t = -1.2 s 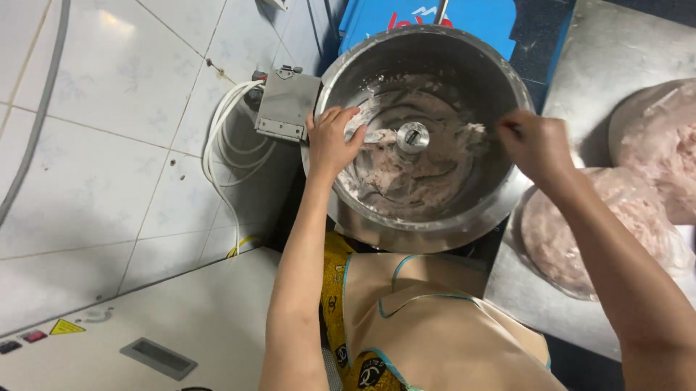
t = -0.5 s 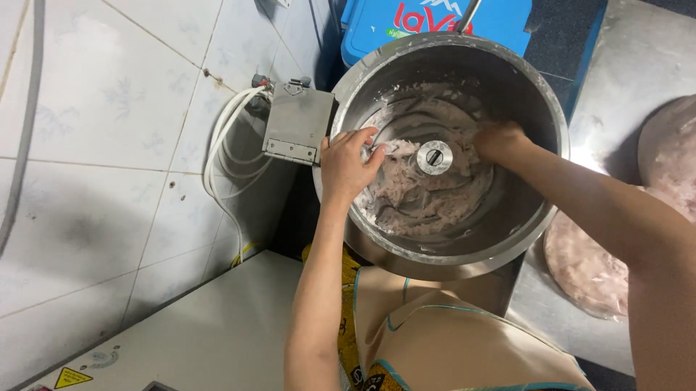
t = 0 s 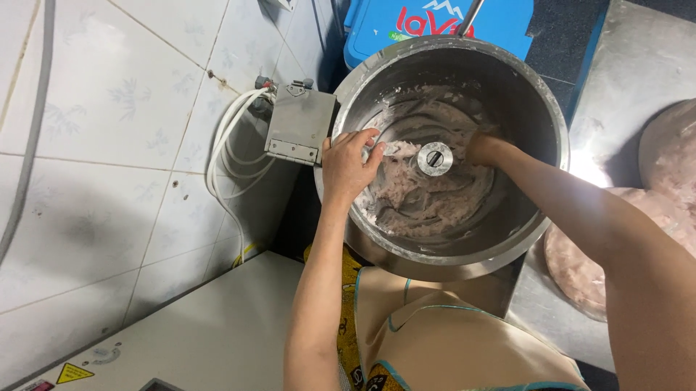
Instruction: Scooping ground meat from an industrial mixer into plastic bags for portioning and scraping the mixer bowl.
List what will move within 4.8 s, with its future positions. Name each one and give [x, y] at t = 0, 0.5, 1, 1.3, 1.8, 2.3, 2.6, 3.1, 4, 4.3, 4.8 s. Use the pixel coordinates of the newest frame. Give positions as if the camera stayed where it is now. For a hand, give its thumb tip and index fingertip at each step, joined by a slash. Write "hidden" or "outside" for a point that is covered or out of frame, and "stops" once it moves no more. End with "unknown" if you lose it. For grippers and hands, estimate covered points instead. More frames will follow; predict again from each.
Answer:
metal ladle: hidden hidden [413, 129] [439, 107] outside [676, 285] [692, 279] outside [401, 182] [385, 164] [401, 143]
left hand: [384, 147]/[378, 136] [383, 146]/[381, 135] [381, 143]/[381, 137] [379, 140]/[379, 132] [373, 143]/[372, 135] [370, 144]/[369, 143] [371, 145]/[372, 143] [364, 143]/[367, 134] [375, 137]/[374, 127] stops
right hand: [472, 157]/[478, 154] [457, 151]/[456, 145] [430, 136]/[451, 142] [468, 120]/[473, 118] outside [672, 337]/[670, 341] [687, 333]/[689, 324] outside [426, 195]/[424, 197] [403, 157]/[405, 158] [419, 125]/[423, 132]

